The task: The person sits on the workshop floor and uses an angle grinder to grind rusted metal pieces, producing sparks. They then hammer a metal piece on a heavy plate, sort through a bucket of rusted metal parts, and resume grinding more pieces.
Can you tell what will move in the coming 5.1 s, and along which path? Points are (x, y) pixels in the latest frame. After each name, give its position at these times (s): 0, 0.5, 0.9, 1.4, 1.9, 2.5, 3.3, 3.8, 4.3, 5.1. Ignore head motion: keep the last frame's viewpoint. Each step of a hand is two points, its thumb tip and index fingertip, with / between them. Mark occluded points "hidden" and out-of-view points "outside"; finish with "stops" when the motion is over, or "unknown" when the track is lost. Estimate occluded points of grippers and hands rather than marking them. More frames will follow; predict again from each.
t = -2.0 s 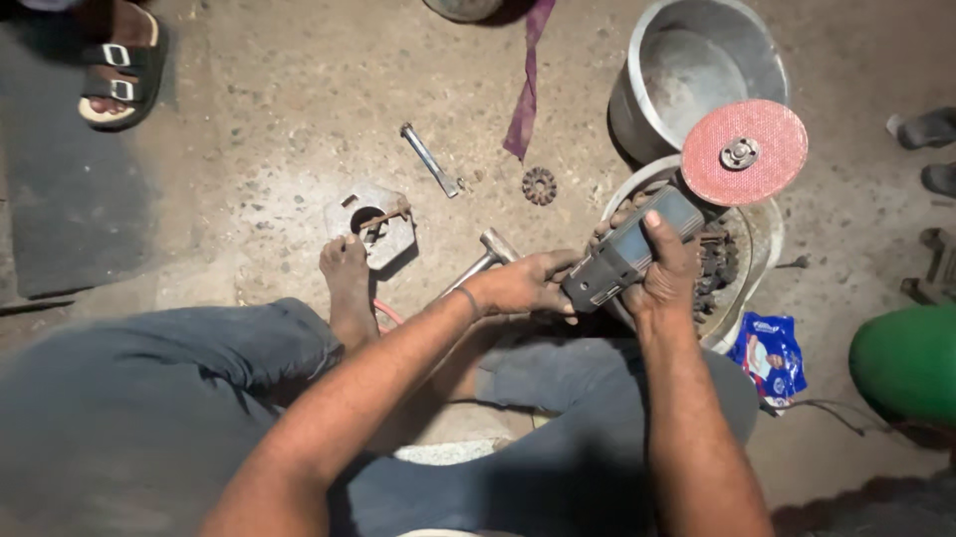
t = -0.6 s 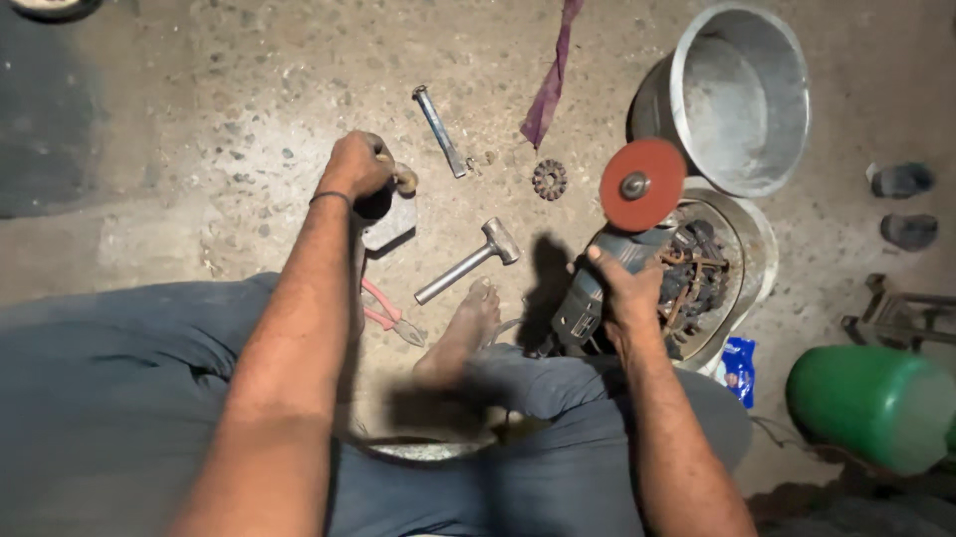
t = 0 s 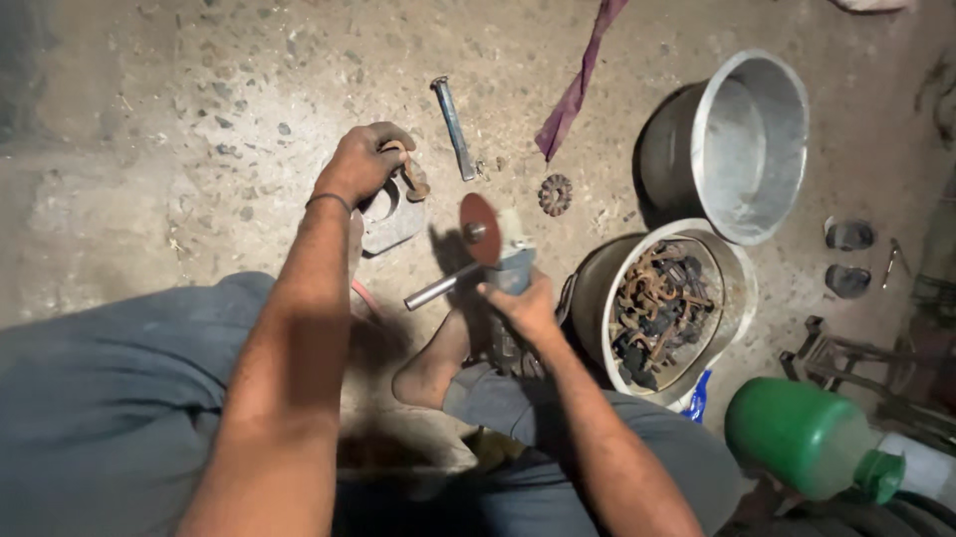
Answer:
angle grinder with red disc: (505, 273) (483, 269) (478, 269) (477, 261) (475, 260) stops
right hand: (483, 288)/(501, 275) (464, 284)/(476, 272) (460, 284)/(474, 273) (456, 278)/(470, 266) (452, 276)/(466, 264) (447, 280)/(463, 267) (443, 280)/(460, 270) (446, 281)/(458, 269) (447, 279)/(460, 269) (444, 273)/(454, 256)

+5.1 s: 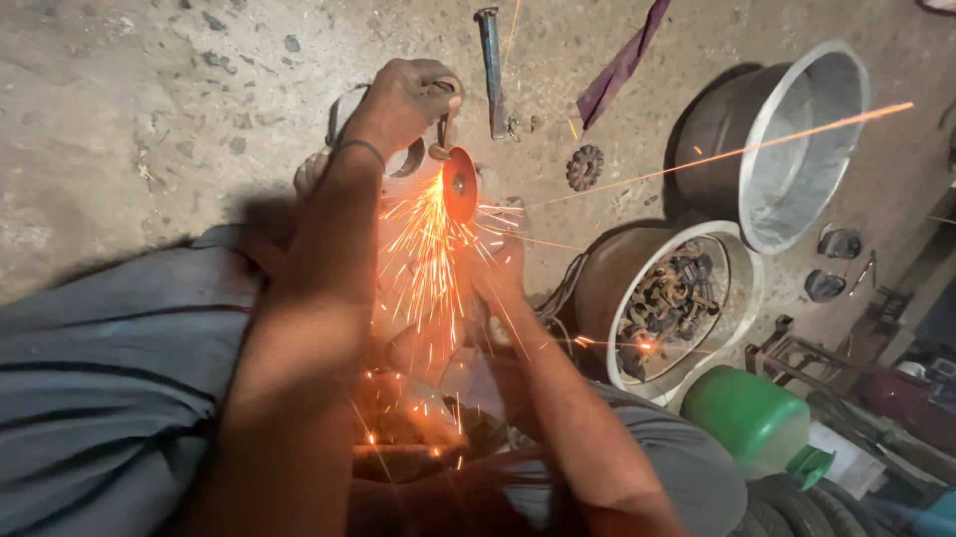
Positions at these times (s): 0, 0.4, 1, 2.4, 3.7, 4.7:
left hand: (472, 97)/(471, 87) (469, 98)/(471, 85) (470, 97)/(474, 86) (474, 107)/(460, 99) (472, 105)/(457, 99) (472, 97)/(454, 88)

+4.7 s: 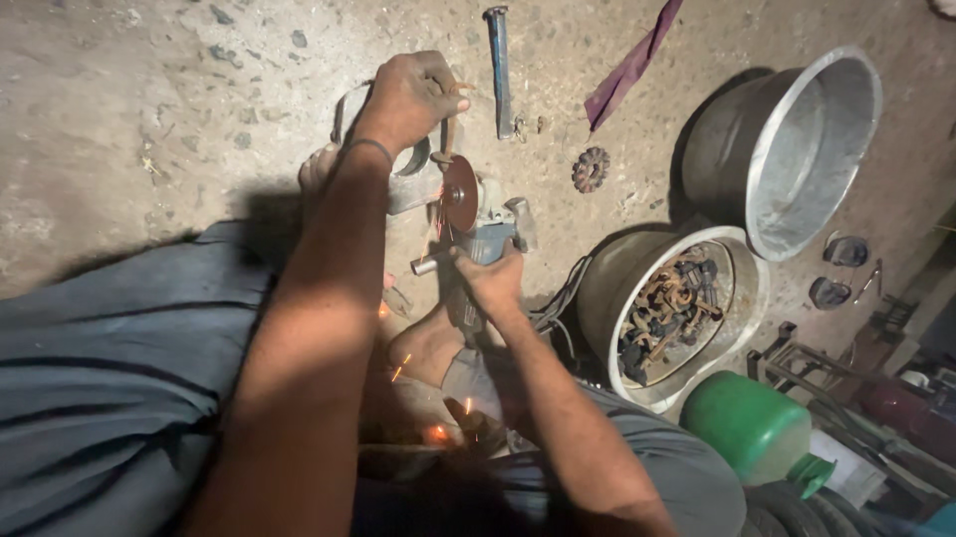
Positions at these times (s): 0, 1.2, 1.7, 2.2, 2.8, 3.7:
angle grinder with red disc: (482, 237) (488, 229) (485, 233) (497, 234) (698, 338) (743, 314)
bent rusted metal piece: (450, 128) (444, 129) (444, 127) (449, 126) (454, 146) (546, 155)
left hand: (479, 97)/(462, 87) (478, 96)/(461, 86) (473, 95)/(456, 89) (478, 89)/(465, 81) (472, 110)/(459, 86) (614, 357)/(693, 305)
right hand: (453, 248)/(471, 238) (458, 237)/(471, 230) (453, 236)/(482, 216) (468, 240)/(484, 230) (668, 335)/(676, 315) (718, 293)/(725, 284)

